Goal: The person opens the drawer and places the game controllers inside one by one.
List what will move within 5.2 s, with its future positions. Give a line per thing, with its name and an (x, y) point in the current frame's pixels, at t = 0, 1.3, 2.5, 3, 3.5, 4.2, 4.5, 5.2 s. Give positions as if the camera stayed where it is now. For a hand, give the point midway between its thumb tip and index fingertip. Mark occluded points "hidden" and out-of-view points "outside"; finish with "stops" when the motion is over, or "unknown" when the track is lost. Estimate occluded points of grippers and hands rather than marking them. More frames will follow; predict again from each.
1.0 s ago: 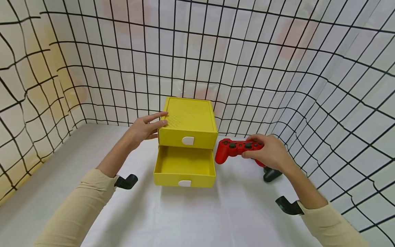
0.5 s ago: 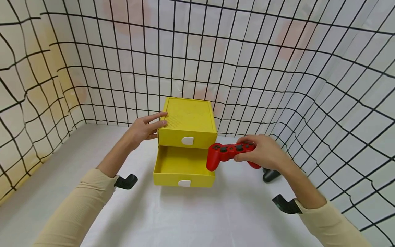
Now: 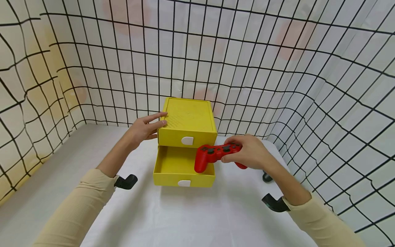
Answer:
red game controller: (220, 152) (196, 156) (188, 160) stops
right hand: (226, 152) (204, 156) (195, 162) stops

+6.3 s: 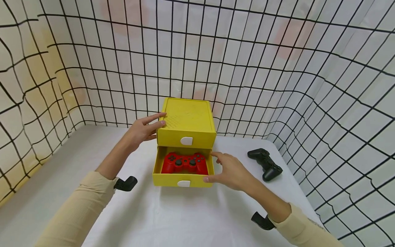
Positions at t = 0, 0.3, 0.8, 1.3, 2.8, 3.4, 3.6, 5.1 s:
yellow drawer with white handle: (183, 179) (183, 179) (183, 178) (184, 172) (184, 158) (185, 154) stops
right hand: (209, 165) (210, 164) (210, 163) (210, 158) (209, 151) (208, 148) (208, 148) (196, 168)

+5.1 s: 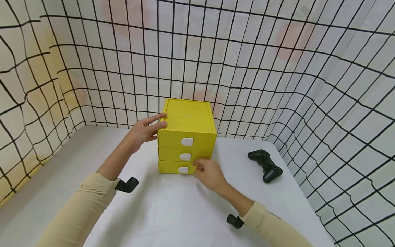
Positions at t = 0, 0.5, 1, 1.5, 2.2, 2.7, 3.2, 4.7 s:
yellow drawer with white handle: (183, 167) (183, 167) (182, 169) (183, 174) (183, 183) (183, 190) (184, 197) (184, 196)
right hand: (197, 169) (189, 169) (188, 170) (189, 175) (190, 184) (190, 192) (191, 198) (237, 158)

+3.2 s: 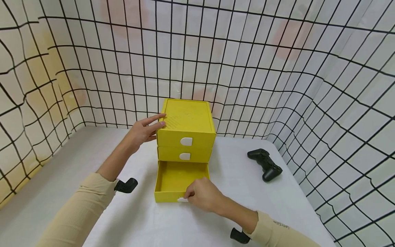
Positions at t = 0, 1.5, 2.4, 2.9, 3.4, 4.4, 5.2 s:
right hand: (190, 198) (236, 158) (277, 154) (275, 159) (272, 163) stops

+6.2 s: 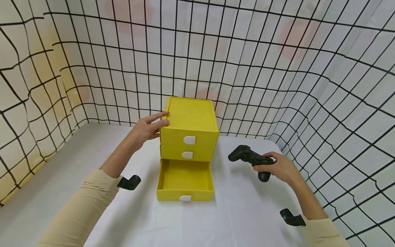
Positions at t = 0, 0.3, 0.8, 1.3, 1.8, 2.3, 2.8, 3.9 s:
black game controller: (253, 158) (246, 159) (235, 166) (221, 170) (208, 171) (198, 173) (194, 172) (191, 175)
right hand: (260, 162) (253, 162) (243, 169) (229, 173) (216, 172) (206, 174) (203, 173) (199, 175)

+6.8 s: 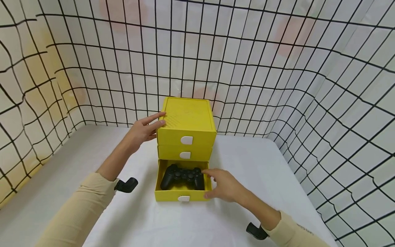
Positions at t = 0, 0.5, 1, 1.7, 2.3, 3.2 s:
yellow drawer with white handle: (183, 195) (184, 195) (184, 190) (182, 181) (183, 175) (183, 172)
right hand: (205, 183) (204, 182) (207, 173) (205, 168) stops

